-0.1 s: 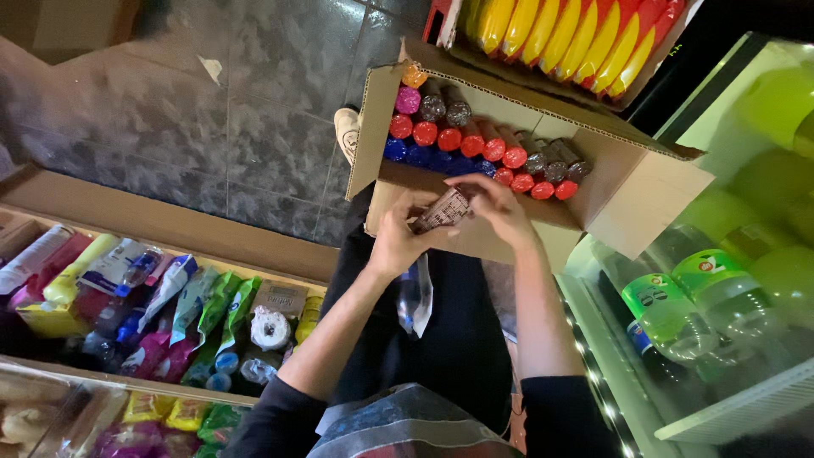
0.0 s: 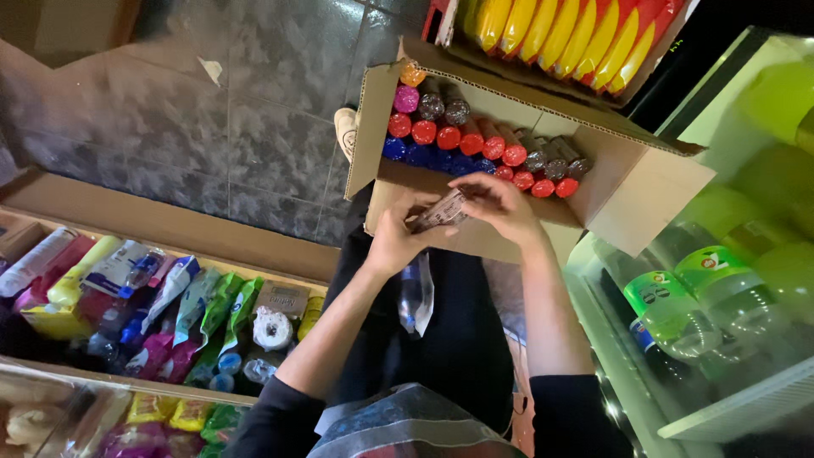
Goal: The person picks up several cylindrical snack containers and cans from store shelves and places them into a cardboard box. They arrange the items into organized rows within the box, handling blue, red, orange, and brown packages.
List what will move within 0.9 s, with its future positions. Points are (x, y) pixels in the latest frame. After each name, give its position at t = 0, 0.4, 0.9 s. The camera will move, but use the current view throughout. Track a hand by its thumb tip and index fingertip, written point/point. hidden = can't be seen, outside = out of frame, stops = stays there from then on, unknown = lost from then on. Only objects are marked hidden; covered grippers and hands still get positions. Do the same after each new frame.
brown cylindrical snack pack: (440, 211) (521, 116) (479, 118)
left hand: (454, 231)/(436, 195) (432, 224)/(434, 204) (415, 229)/(423, 212)
right hand: (460, 208)/(453, 186) (522, 122)/(543, 115) (458, 135)/(491, 92)

